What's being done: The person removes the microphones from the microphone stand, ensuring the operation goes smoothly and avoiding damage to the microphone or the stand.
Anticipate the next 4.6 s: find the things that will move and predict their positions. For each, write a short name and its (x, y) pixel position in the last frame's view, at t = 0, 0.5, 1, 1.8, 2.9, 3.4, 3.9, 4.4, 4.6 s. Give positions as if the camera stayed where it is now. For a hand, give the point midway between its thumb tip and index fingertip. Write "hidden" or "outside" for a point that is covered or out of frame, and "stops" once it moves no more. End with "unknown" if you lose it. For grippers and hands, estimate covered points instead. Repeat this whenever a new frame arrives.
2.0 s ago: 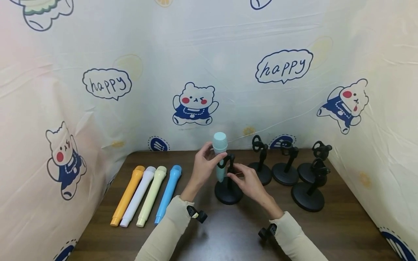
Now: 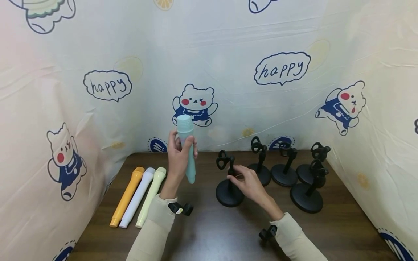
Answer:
light teal microphone: (188, 149) (188, 169) (186, 182) (185, 190) hidden (183, 188) stops
left hand: (182, 133) (185, 154) (184, 165) (183, 180) (196, 163) (219, 154) stops

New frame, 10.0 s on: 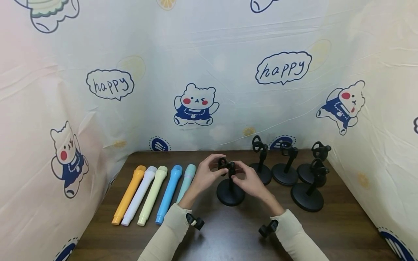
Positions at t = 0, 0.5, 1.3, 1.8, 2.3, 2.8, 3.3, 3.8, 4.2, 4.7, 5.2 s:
black microphone stand: (231, 184) (231, 185) (231, 185) (231, 184) (231, 184) (231, 184) (231, 186) (241, 188) (259, 190) (273, 190) (278, 189)
left hand: (221, 163) (220, 163) (221, 164) (220, 163) (221, 163) (220, 163) (221, 164) (224, 166) (217, 164) (209, 163) (205, 164)
right hand: (224, 171) (225, 173) (224, 172) (222, 174) (224, 172) (224, 174) (224, 174) (236, 177) (256, 178) (273, 177) (278, 176)

